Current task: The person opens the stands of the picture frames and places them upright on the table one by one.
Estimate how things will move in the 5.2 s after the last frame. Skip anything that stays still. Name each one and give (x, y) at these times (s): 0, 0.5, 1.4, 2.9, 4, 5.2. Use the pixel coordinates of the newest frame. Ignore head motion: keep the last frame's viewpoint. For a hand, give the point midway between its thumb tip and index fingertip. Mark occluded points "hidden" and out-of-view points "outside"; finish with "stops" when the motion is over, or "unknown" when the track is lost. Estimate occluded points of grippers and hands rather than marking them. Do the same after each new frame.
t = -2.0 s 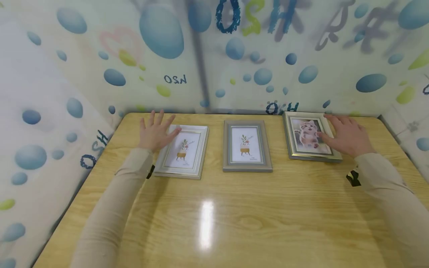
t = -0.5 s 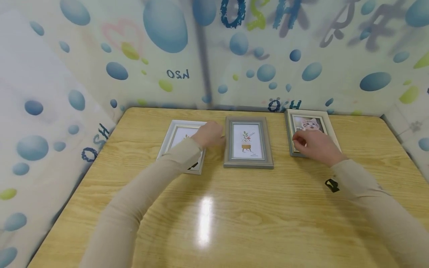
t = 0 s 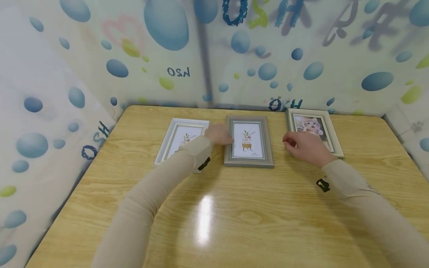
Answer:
gray picture frame with plant print: (249, 141) (246, 139) (246, 139) (260, 142) (258, 144) (251, 144)
left hand: (225, 140) (225, 137) (224, 136) (239, 125) (246, 129) (244, 131)
right hand: (281, 144) (279, 146) (281, 148) (272, 143) unknown

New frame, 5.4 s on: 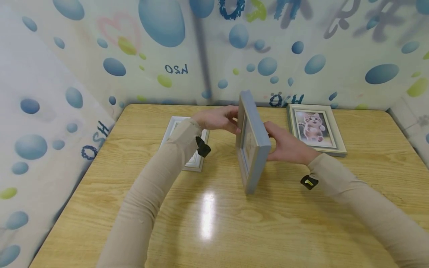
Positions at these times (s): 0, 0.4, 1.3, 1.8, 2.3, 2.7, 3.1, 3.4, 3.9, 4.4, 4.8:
gray picture frame with plant print: (252, 142) (252, 140) (252, 137) (247, 135) (249, 137) (249, 136) (250, 132) (251, 129) (254, 124) (254, 117) (251, 111)
left hand: (243, 128) (241, 126) (240, 121) (237, 120) (240, 121) (237, 120) (235, 116) (235, 111) (233, 109) (230, 105) (227, 104)
right hand: (252, 145) (262, 142) (262, 135) (263, 137) (248, 137) (252, 134) (254, 127) (255, 127) (258, 124) (272, 124) (284, 129)

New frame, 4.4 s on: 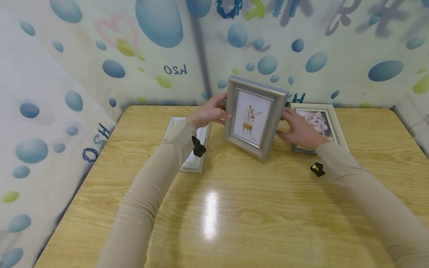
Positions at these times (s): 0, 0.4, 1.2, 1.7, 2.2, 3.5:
gray picture frame with plant print: (253, 117) (251, 111) (247, 101) (248, 102) (248, 103) (245, 106)
left hand: (230, 105) (227, 105) (223, 102) (225, 103) (226, 103) (221, 112)
right hand: (272, 124) (285, 129) (293, 137) (292, 138) (301, 138) (326, 132)

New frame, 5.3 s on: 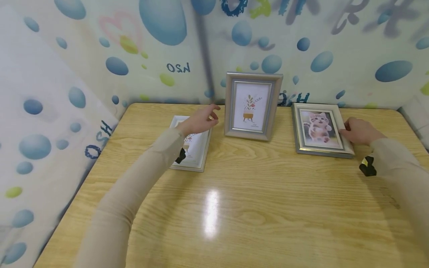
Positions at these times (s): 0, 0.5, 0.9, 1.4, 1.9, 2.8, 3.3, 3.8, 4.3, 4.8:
gold-trimmed picture frame with kitten photo: hidden hidden hidden (320, 141) (323, 141) (321, 139) (303, 148) (282, 163) (276, 164) (285, 160)
left hand: (215, 114) (211, 126) (210, 134) (210, 135) (208, 133) (211, 136) (216, 140) (230, 147) (258, 166) (268, 179)

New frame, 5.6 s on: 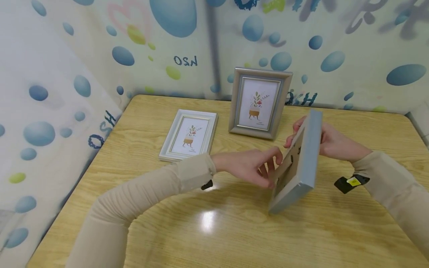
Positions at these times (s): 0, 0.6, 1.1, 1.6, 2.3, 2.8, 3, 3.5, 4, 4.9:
gold-trimmed picture frame with kitten photo: (298, 162) (298, 165) (296, 164) (300, 158) (310, 149) (320, 143) (327, 140) (336, 132) (342, 119) (342, 112)
left hand: (272, 176) (269, 173) (265, 173) (252, 167) (232, 160) (224, 158) (223, 158) (220, 155) (219, 152) (218, 150)
right hand: (293, 142) (296, 145) (295, 145) (302, 140) (320, 134) (334, 130) (341, 128) (355, 120) (363, 114) (364, 112)

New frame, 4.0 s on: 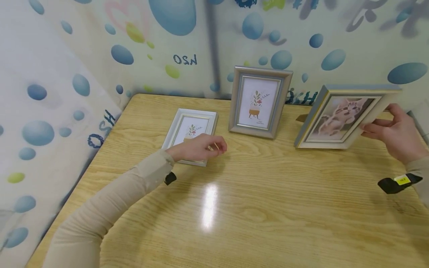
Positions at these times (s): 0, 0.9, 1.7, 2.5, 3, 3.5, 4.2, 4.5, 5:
gold-trimmed picture frame with kitten photo: (343, 118) (342, 111) (339, 109) stops
left hand: (219, 152) (218, 149) (211, 144) (197, 136) (191, 135) (181, 129) (169, 126) stops
right hand: (364, 113) (365, 111) (363, 112) (351, 132) (336, 141) (322, 146) (287, 149) (269, 149) (254, 145)

